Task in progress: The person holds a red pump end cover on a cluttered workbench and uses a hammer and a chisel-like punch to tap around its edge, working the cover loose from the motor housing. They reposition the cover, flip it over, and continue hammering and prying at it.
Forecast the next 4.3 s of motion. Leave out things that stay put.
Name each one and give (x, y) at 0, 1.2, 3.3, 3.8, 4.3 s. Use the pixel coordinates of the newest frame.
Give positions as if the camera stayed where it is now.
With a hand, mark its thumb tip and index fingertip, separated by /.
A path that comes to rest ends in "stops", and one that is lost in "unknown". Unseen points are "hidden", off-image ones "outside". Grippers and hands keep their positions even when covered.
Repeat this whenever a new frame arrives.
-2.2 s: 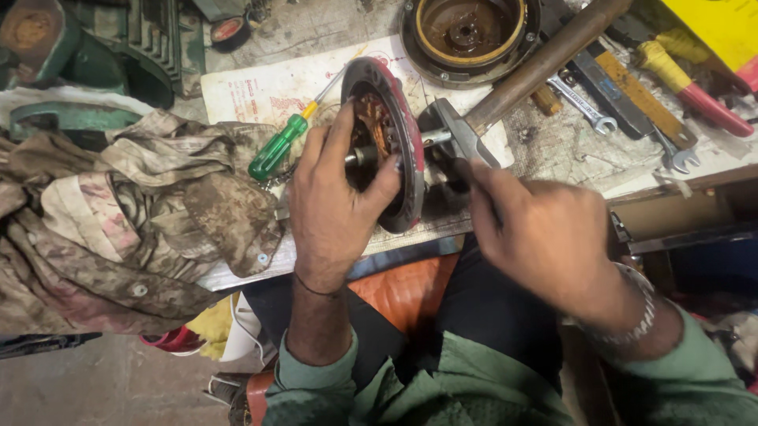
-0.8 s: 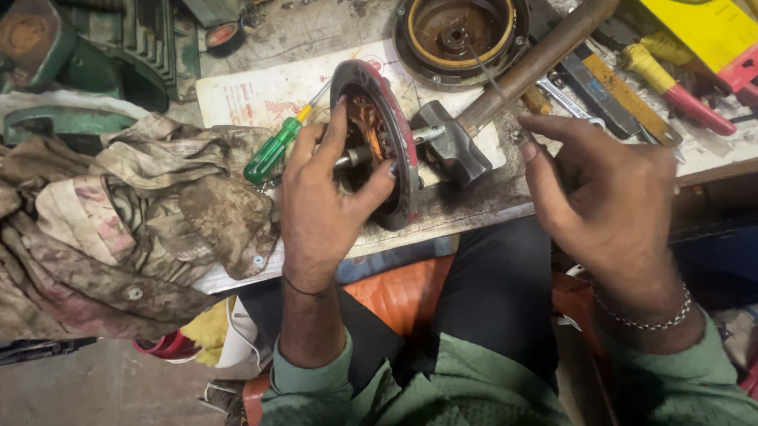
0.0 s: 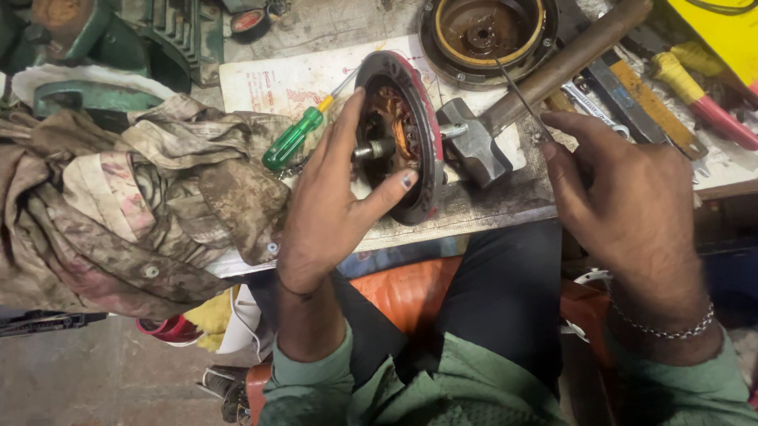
red motor end cover with copper windings and shaft: (400, 137) (436, 130) hidden (398, 101) (398, 94)
steel hammer with wooden handle: (518, 101) (518, 101) (564, 165) (592, 126) (526, 121)
small pointed file with black and yellow handle: (533, 112) (598, 141) (584, 122) stops
left hand: (410, 174)/(354, 88) (434, 166)/(416, 138) unknown
right hand: (544, 150)/(553, 119) (626, 150)/(636, 143) (543, 271)/(548, 259) (582, 243)/(581, 237) (541, 228)/(554, 204)

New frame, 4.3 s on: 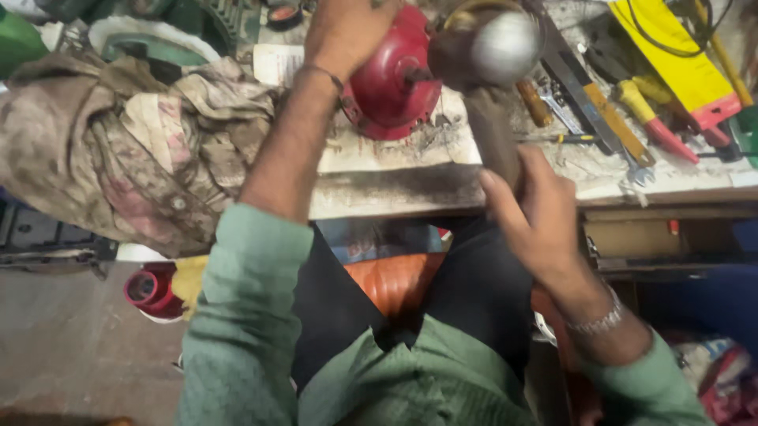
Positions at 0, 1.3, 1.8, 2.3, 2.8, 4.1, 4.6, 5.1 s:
red motor end cover with copper windings and shaft: (393, 73) (388, 50) (397, 53) (393, 47) (392, 44) (377, 29) (379, 26) (380, 8)
steel hammer with wooden handle: (488, 101) (583, 131) (518, 70) (594, 67) (594, 79) hidden outside outside
right hand: (496, 191)/(508, 176) (541, 143)/(535, 129) (521, 164)/(523, 155) (515, 133)/(521, 127) (514, 151)/(514, 144) (560, 120)/(558, 103) (586, 78)/(599, 90) (533, 48)/(545, 18)

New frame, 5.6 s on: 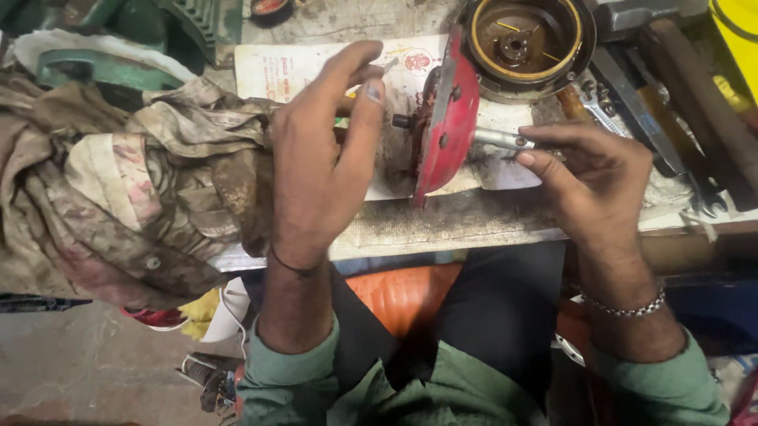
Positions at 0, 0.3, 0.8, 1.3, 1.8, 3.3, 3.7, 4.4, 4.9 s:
red motor end cover with copper windings and shaft: (447, 118) (456, 110) (468, 136) (477, 138) (473, 142) (445, 147) stops
small pointed file with black and yellow handle: (615, 166) (615, 166) (615, 166) (615, 166) (615, 166) (615, 166) (577, 160) (694, 91) (680, 129)
left hand: (384, 93)/(375, 48) (409, 158)/(410, 94) (417, 165)/(419, 141) (470, 208)/(462, 103) (467, 194)/(432, 98) (430, 186)/(409, 101) (434, 188)/(414, 101) (438, 212)/(411, 105) (437, 214)/(407, 106)
right hand: (521, 156)/(529, 129) (524, 147)/(534, 123) (530, 137)/(528, 118) (532, 134)/(525, 120) (537, 130)/(524, 122) (551, 147)/(562, 125) (603, 168)/(607, 144) (669, 138)/(710, 132) (674, 155)/(705, 120)

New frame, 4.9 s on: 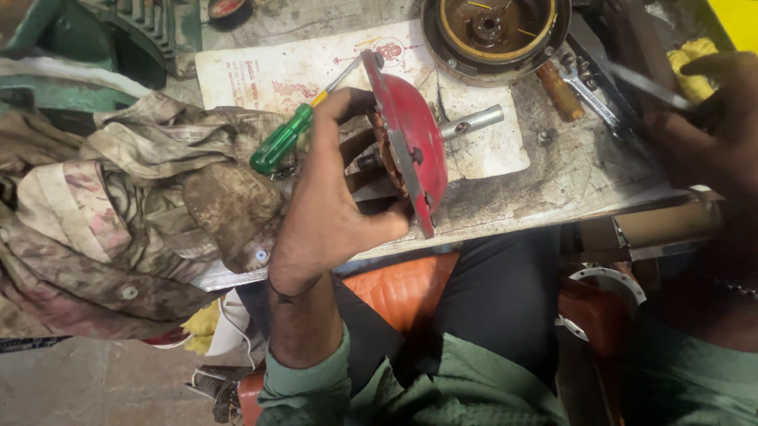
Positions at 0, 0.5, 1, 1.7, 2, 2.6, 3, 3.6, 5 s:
red motor end cover with copper windings and shaft: (407, 142) (407, 145) (393, 142) (389, 140) (388, 141) (420, 135) (425, 133) (424, 135) (459, 127)
steel hammer with wooden handle: (640, 41) (640, 41) (701, 101) (580, 132) (578, 111) (590, 106) (590, 106) (576, 134) (564, 113)
small pointed file with black and yellow handle: (663, 92) (680, 94) hidden hidden hidden (748, 101) (651, 135) (580, 164) (588, 89)
left hand: (407, 209)/(364, 95) (407, 214)/(363, 97) (408, 207)/(353, 90) (403, 198)/(351, 88) (399, 203)/(347, 88) (423, 199)/(387, 89) (428, 197)/(389, 87) (421, 200)/(386, 81) (452, 183)/(431, 72)
right hand: (660, 120)/(690, 79) (637, 122)/(647, 102) (709, 196)/(735, 160) (654, 175)/(659, 133) (666, 118)/(680, 68) (702, 124)/(723, 114) (639, 138)/(653, 91) (543, 160)/(578, 113) (586, 161)/(602, 101)

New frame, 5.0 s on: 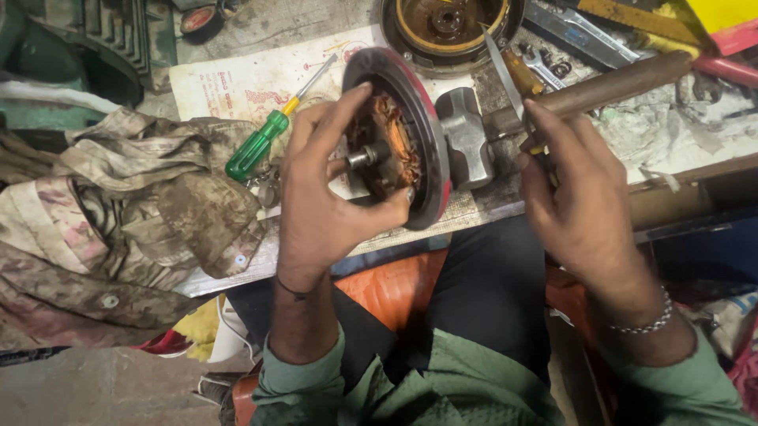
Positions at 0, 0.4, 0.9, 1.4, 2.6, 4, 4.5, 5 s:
red motor end cover with copper windings and shaft: (398, 138) (405, 115) (424, 97) (422, 94) (413, 77) (417, 82) stops
small pointed file with black and yellow handle: (515, 97) (489, 110) (494, 106) (501, 107) (494, 105) (491, 96) (496, 97) (498, 94)
left hand: (398, 191)/(366, 90) (411, 183)/(380, 71) (491, 210)/(381, 51) (458, 165)/(388, 45) (456, 147)/(391, 33) (461, 145)/(395, 40) (463, 155)/(398, 29) (461, 156)/(394, 31)
right hand: (529, 163)/(535, 106) (514, 153)/(512, 120) (511, 169)/(506, 124) (507, 153)/(505, 125) (503, 151)/(499, 114) (507, 151)/(504, 121) (508, 152)/(505, 124) (508, 143)/(506, 111)

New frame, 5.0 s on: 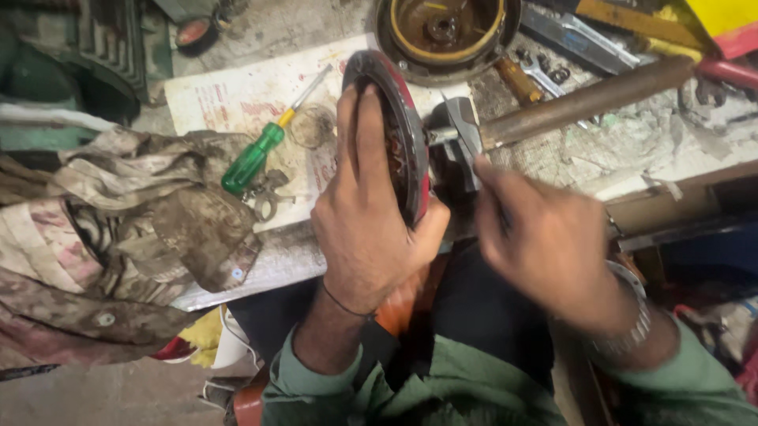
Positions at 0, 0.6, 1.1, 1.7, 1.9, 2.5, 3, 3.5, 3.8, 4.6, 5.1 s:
small pointed file with black and yellow handle: (467, 142) (463, 142) (463, 143) (474, 158) (467, 148) (472, 155) (476, 152) (473, 160) (474, 159) (475, 152) (469, 149)
left hand: (433, 200)/(363, 96) (432, 198)/(360, 92) (422, 194)/(369, 114) (424, 197)/(374, 120) (426, 195)/(374, 120) (426, 196)/(378, 130) (429, 198)/(360, 109) (429, 198)/(374, 122) (427, 198)/(378, 125) (402, 178)/(346, 96) (400, 196)/(360, 106)
right hand: (478, 187)/(475, 159) (478, 194)/(478, 169) (485, 202)/(484, 179) (483, 198)/(480, 173) (478, 195)/(476, 169) (484, 198)/(481, 171) (488, 196)/(485, 168) (482, 198)/(478, 168) (483, 199)/(479, 168) (496, 207)/(493, 182) (486, 202)/(483, 173)

